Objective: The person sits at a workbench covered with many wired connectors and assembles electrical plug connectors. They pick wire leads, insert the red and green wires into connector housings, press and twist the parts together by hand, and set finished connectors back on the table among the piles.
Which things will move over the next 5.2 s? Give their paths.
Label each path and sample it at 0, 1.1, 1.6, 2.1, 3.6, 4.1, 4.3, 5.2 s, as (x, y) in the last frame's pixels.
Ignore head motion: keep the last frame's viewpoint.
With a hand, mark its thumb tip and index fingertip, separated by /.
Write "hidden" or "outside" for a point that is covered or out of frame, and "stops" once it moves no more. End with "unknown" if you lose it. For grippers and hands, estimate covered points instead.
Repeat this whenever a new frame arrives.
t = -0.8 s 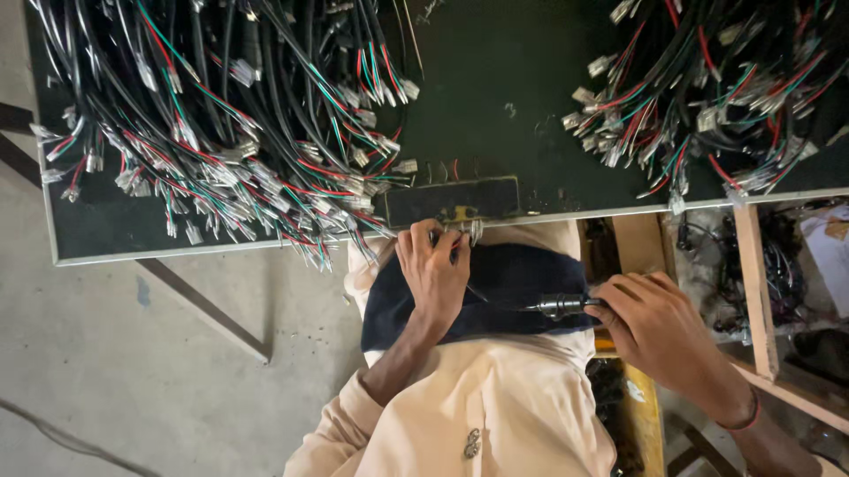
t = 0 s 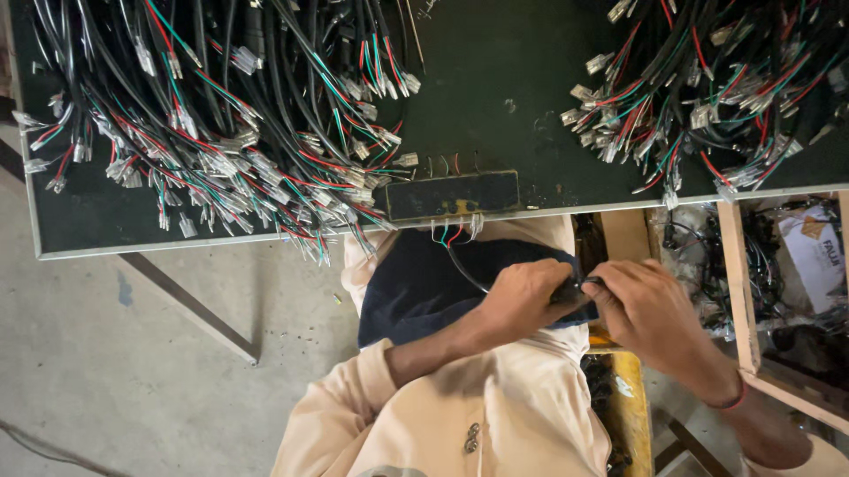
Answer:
black cylindrical connector with cable and red and green wires: (568, 290) (570, 302) (569, 298) (473, 296) (512, 338) (517, 354) (526, 364) (526, 363)
left hand: (575, 306)/(565, 282) (570, 311)/(560, 297) (586, 327)/(581, 301) (480, 299)/(452, 282) (532, 351)/(519, 334) (537, 373)/(519, 345) (534, 376)/(516, 345) (515, 357)/(510, 339)
right hand: (591, 287)/(601, 283) (589, 307)/(601, 299) (599, 288)/(570, 289) (549, 313)/(522, 290) (532, 326)/(524, 308) (540, 332)/(526, 318) (532, 337)/(531, 319) (551, 364)/(525, 315)

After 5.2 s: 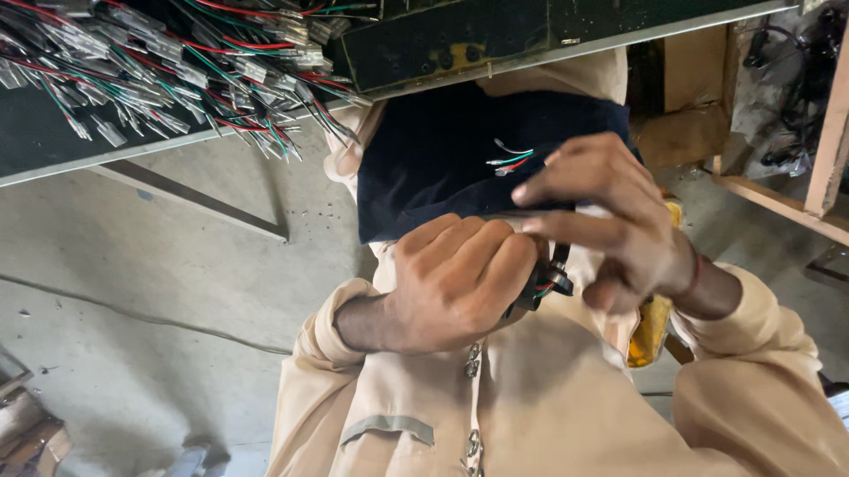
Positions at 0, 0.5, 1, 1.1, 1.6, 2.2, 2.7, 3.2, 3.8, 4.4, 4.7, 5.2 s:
black cylindrical connector with cable and red and green wires: (540, 282) (530, 281) (514, 278) (514, 278) (526, 264) (523, 244) (522, 246) (509, 250) (516, 276) (503, 273) (481, 266) (477, 261)
left hand: (527, 267)/(519, 250) (517, 261)/(508, 251) (535, 259)/(503, 255) (543, 260)/(507, 255) (533, 268)/(516, 239) (500, 235)/(501, 212) (496, 236)/(495, 213) (489, 251)/(490, 212) (487, 256)/(488, 235) (493, 244)/(483, 218) (489, 261)/(484, 222) (482, 245)/(479, 215)
right hand: (574, 295)/(542, 218) (549, 265)/(544, 230) (545, 271)/(543, 241) (548, 273)/(548, 244) (546, 273)/(553, 229) (544, 270)/(541, 215) (540, 265)/(532, 210) (532, 248)/(514, 209) (534, 280)/(518, 241) (514, 295)/(513, 238) (514, 295)/(510, 235) (510, 289)/(500, 235)

